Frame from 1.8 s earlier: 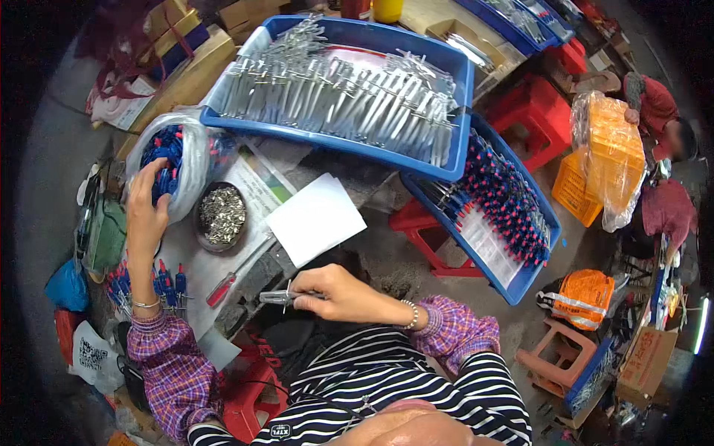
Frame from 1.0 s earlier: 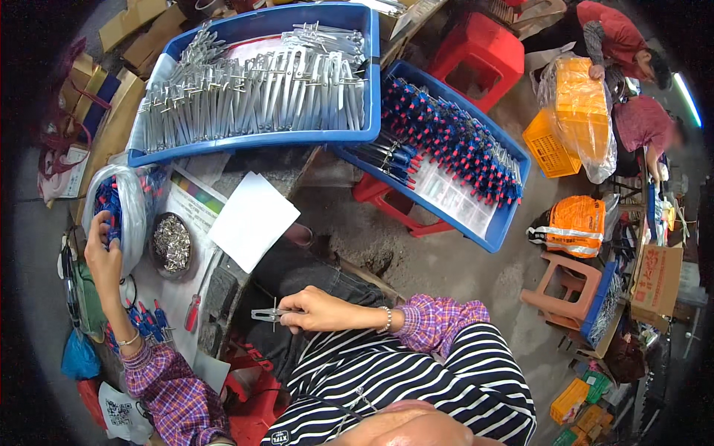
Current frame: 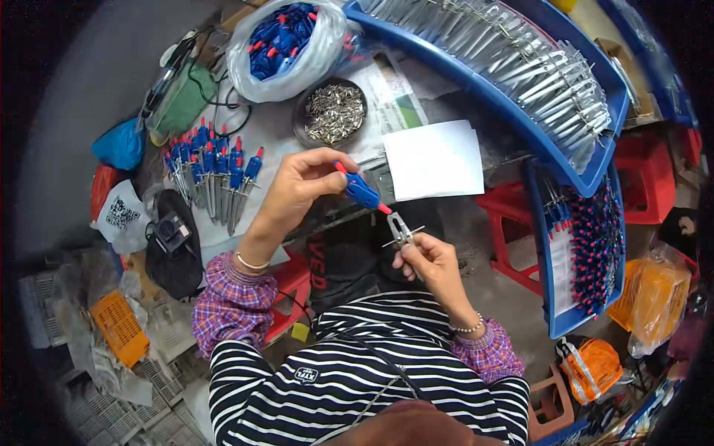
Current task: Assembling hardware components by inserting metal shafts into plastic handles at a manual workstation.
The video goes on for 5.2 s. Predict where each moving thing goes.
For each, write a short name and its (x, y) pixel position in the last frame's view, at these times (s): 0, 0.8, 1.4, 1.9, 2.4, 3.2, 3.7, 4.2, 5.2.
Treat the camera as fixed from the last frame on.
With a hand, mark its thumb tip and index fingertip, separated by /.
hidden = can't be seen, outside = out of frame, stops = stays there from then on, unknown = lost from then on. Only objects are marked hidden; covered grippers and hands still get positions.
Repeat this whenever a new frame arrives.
metal compass legs with cross screw: (404, 237) (395, 240) (394, 246) (407, 240) (424, 236) (401, 245) (407, 244) (415, 248) (391, 261)
blue plastic handle with red tip: (361, 191) (376, 220) (375, 224) (393, 215) (387, 235) (389, 216) (384, 208) (396, 233) (375, 250)
left hand: (342, 178)/(350, 168) (259, 60)/(263, 39) (325, 77)/(345, 63) (382, 195)/(403, 184) (377, 241)/(405, 223) (380, 196)/(386, 196) (370, 186)/(379, 187) (390, 234)/(403, 220) (366, 258)/(376, 239)
right hand: (404, 246)/(396, 249) (401, 249)/(389, 245) (396, 255)/(385, 254) (407, 249)/(394, 250) (422, 244)/(408, 244) (403, 253)/(398, 258) (407, 251)/(400, 256) (416, 253)/(414, 266) (393, 267)/(392, 278)

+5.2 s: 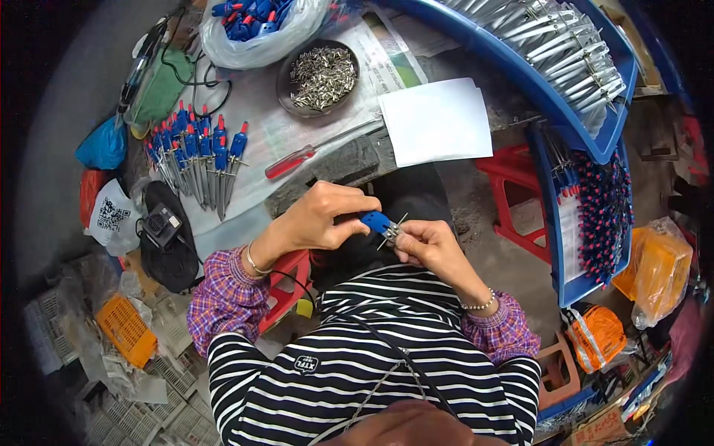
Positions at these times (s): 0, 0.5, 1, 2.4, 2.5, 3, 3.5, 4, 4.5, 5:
right hand: (397, 239)/(396, 251) (394, 238)/(392, 249) (394, 236)/(394, 250) (399, 240)/(394, 223) stops

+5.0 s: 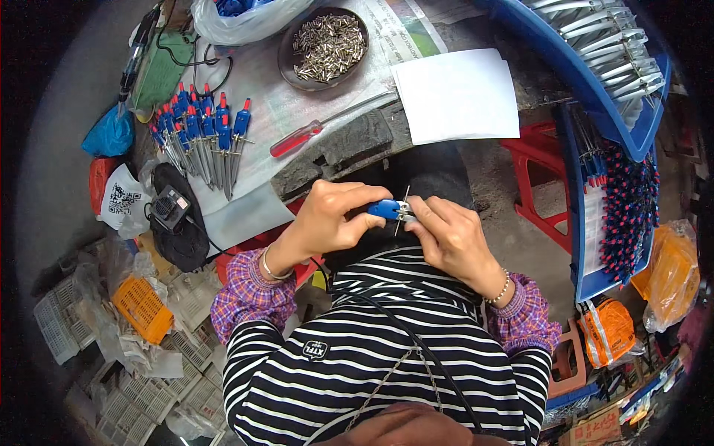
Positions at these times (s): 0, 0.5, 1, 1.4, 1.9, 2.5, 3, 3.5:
metal compass legs with cross screw: (406, 212) (404, 213) (401, 215) (418, 215) (419, 208) (421, 195) (417, 198) (416, 201)
blue plastic handle with red tip: (385, 209) (380, 209) (379, 210) (399, 200) (402, 188) (405, 173) stops
left hand: (382, 222)/(385, 198) (378, 221)/(382, 197) (376, 224)/(383, 197) (304, 91)/(307, 60) (312, 59)/(317, 52) (374, 167)/(385, 159) (387, 180)/(394, 170) (386, 176)/(390, 169)

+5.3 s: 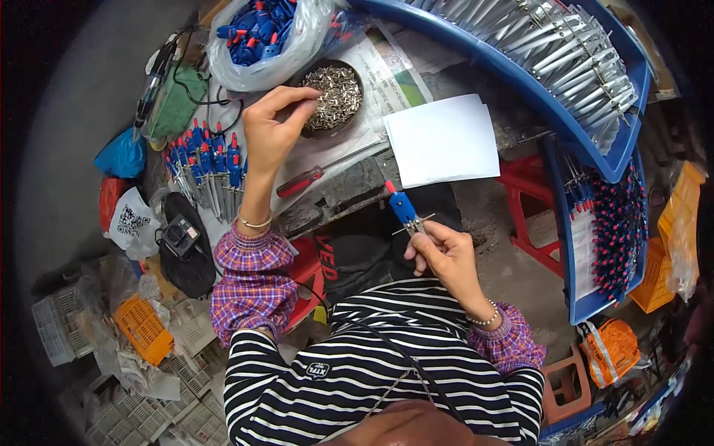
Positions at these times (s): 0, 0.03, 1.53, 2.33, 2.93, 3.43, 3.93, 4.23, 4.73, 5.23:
metal compass legs with cross screw: (415, 229) (416, 227) (410, 232) (503, 174) (493, 166) (495, 159) (500, 164) (527, 178) (498, 171) (452, 198)
blue plastic handle with red tip: (402, 206) (402, 206) (399, 212) (503, 146) (490, 138) (492, 132) (501, 135) (534, 151) (495, 142) (442, 171)
red-handled metal file: (321, 172) (321, 172) (321, 172) (321, 172) (324, 168) (391, 122) (444, 141) (388, 79) (390, 107) (363, 96)
white paper sheets: (442, 140) (442, 140) (442, 140) (442, 140) (436, 142) (443, 151) (454, 157) (443, 131) (443, 138) (443, 138)
left hand: (310, 103)/(316, 94) (309, 104)/(314, 95) (376, 210)/(378, 204) (332, 167)/(340, 143) (299, 185)/(320, 160) (388, 153)/(396, 128) (435, 156)/(431, 141) (398, 114)/(390, 101) (385, 127)/(378, 107) (394, 117)/(402, 113)
right hand: (416, 235)/(411, 246) (416, 235)/(410, 245) (410, 243)/(408, 223) (501, 180)/(489, 180) (492, 172)/(480, 172) (493, 164)/(481, 165) (500, 168)/(488, 165) (527, 185)/(515, 167) (495, 176)/(488, 175) (450, 206)/(440, 209)

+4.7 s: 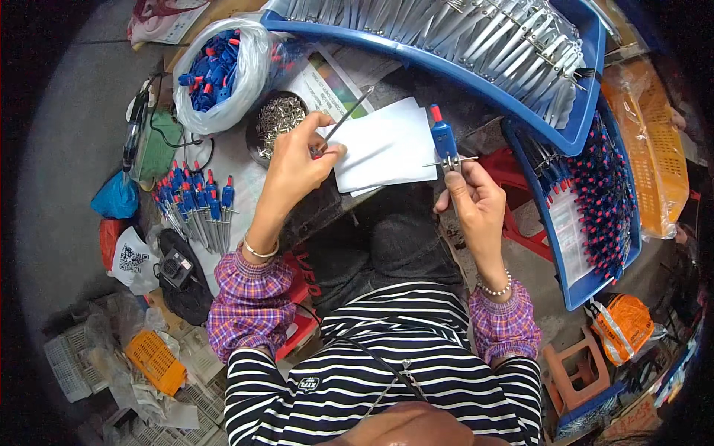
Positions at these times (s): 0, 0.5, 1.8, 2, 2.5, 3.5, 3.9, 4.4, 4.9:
metal compass legs with cross screw: (452, 167) (409, 202) (396, 191) (445, 194) (442, 164) (332, 219) hidden hidden hidden
blue plastic handle with red tip: (444, 139) (395, 178) (382, 167) (444, 170) (435, 138) (310, 201) hidden hidden hidden
red-handled metal file: (338, 125) (299, 124) (292, 149) (364, 102) (362, 114) (318, 153) stops
left hand: (337, 145)/(329, 127) (331, 137)/(339, 131) (343, 148)/(347, 139) (349, 134)/(357, 112) (356, 136)/(356, 112) (305, 224)/(305, 200) (197, 201)/(192, 189) (197, 160)/(193, 141) (209, 145)/(208, 129)
right hand: (448, 173)/(443, 173) (407, 211)/(400, 214) (390, 192)/(383, 201) (436, 197)/(424, 197) (438, 169)/(434, 175) (336, 233)/(330, 220) (326, 240)/(309, 221) (180, 395)/(187, 389) (245, 99)/(212, 96)

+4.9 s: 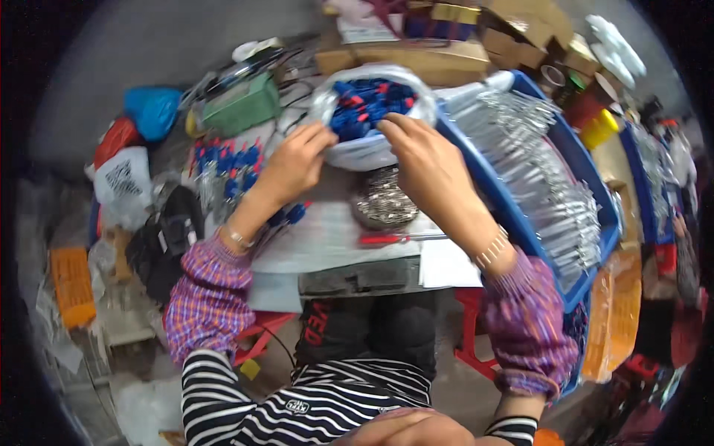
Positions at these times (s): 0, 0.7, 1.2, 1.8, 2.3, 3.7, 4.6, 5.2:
red-handled metal file: (404, 237) (404, 237) (404, 237) (404, 237) (404, 237) (404, 237) (427, 225) (413, 225)
plastic bag of blue handles: (371, 114) (384, 116) stops
metal compass legs with cross screw: hidden hidden hidden (601, 221) (522, 310) (402, 312) (451, 291) (451, 289)
left hand: (320, 155)/(333, 142) (306, 152)/(323, 135) (306, 153)/(326, 135) (300, 162)/(320, 144) (397, 249)/(411, 241) (348, 94)/(362, 81) (404, 233)/(423, 222) (392, 225)/(414, 209)
right hand: (407, 158)/(388, 132) (434, 162)/(426, 139) (600, 226)/(601, 210) (602, 224)/(603, 216) (522, 313)/(525, 291) (400, 320)/(392, 321) (451, 304)/(457, 296) (453, 304)/(458, 296)

